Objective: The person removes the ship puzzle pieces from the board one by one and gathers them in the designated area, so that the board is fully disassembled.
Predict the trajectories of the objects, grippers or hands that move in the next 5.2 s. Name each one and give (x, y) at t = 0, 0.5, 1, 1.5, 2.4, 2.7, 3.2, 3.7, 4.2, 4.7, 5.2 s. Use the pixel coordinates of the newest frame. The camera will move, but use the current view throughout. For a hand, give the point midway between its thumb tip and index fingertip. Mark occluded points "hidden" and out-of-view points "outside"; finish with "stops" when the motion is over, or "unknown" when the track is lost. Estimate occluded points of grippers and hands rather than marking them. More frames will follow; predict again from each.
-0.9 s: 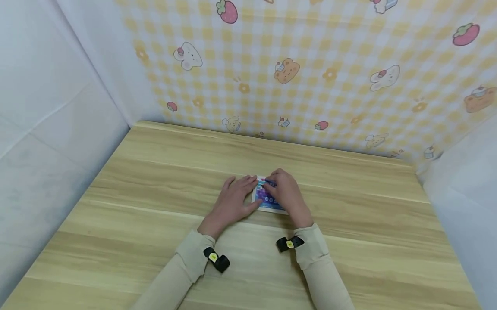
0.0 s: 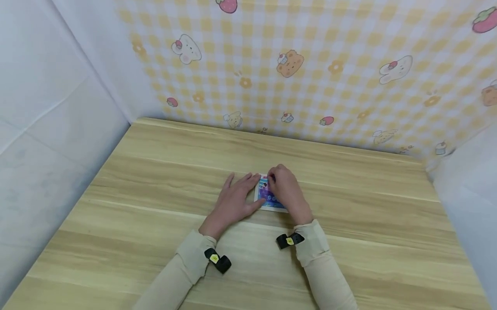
teal and white striped puzzle piece: (263, 182) (263, 181) (263, 182) (263, 182) (270, 178) (297, 187) (313, 194) stops
right hand: (265, 179) (266, 178) (263, 180) (265, 179) (272, 175) (298, 183) (313, 190) (313, 191) (313, 191) (315, 182) (285, 175)

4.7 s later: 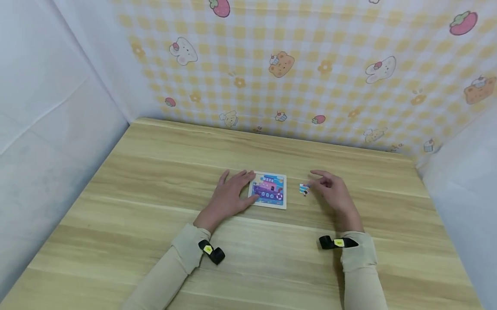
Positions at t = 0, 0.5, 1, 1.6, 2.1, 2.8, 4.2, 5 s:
blue puzzle piece with white windows: (269, 179) (269, 179) (268, 179) (268, 177) (268, 175) (268, 176) (281, 171) (324, 189)
right hand: (308, 178) (278, 171) (258, 180) (258, 179) (262, 176) (263, 175) (284, 169) (327, 187)

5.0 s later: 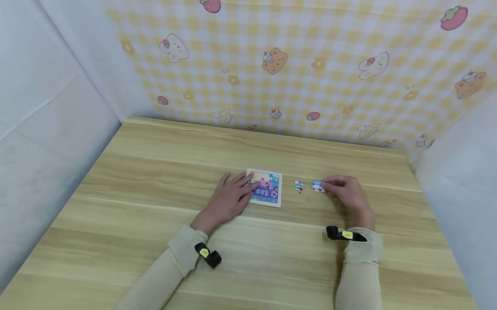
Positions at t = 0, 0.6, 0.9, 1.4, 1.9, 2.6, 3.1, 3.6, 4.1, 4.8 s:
right hand: (322, 184) (297, 177) (259, 183) stops

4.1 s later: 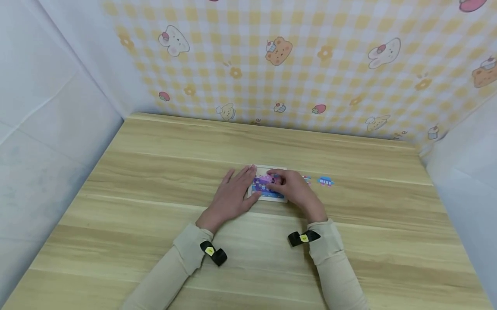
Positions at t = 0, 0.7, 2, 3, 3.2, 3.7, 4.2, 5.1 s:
light blue sky puzzle piece: (278, 173) (278, 173) (278, 173) (279, 174) (279, 174) (278, 171) (292, 163) (347, 183)
left hand: (256, 181) (256, 187) (261, 188) stops
right hand: (263, 180) (263, 181) (268, 174) (274, 178) (273, 179) (273, 172) (291, 161) (347, 179)

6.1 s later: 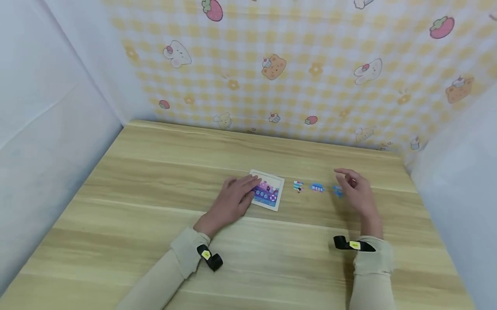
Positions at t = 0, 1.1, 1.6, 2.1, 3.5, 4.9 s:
purple ship bow puzzle piece: hidden (256, 185) (257, 185) (256, 184) (265, 180) (298, 203)
right hand: (334, 173) (251, 184) (249, 183) (248, 184) (265, 177) (300, 198)

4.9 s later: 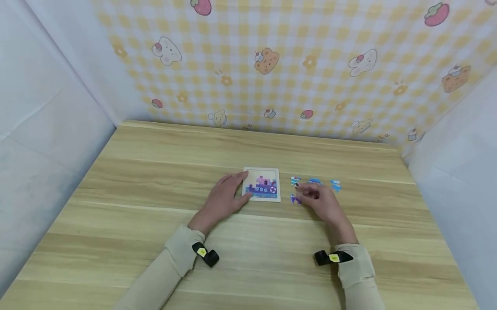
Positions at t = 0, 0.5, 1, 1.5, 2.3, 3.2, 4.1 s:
pink and purple ship cabin puzzle piece: (262, 183) (262, 183) (262, 181) (262, 181) (262, 180) (274, 176) (318, 200)
left hand: (246, 184) (246, 184) (247, 184) (247, 184) (250, 194) stops
right hand: (297, 193) (284, 181) (256, 182) (257, 182) (257, 180) (273, 173) (319, 198)

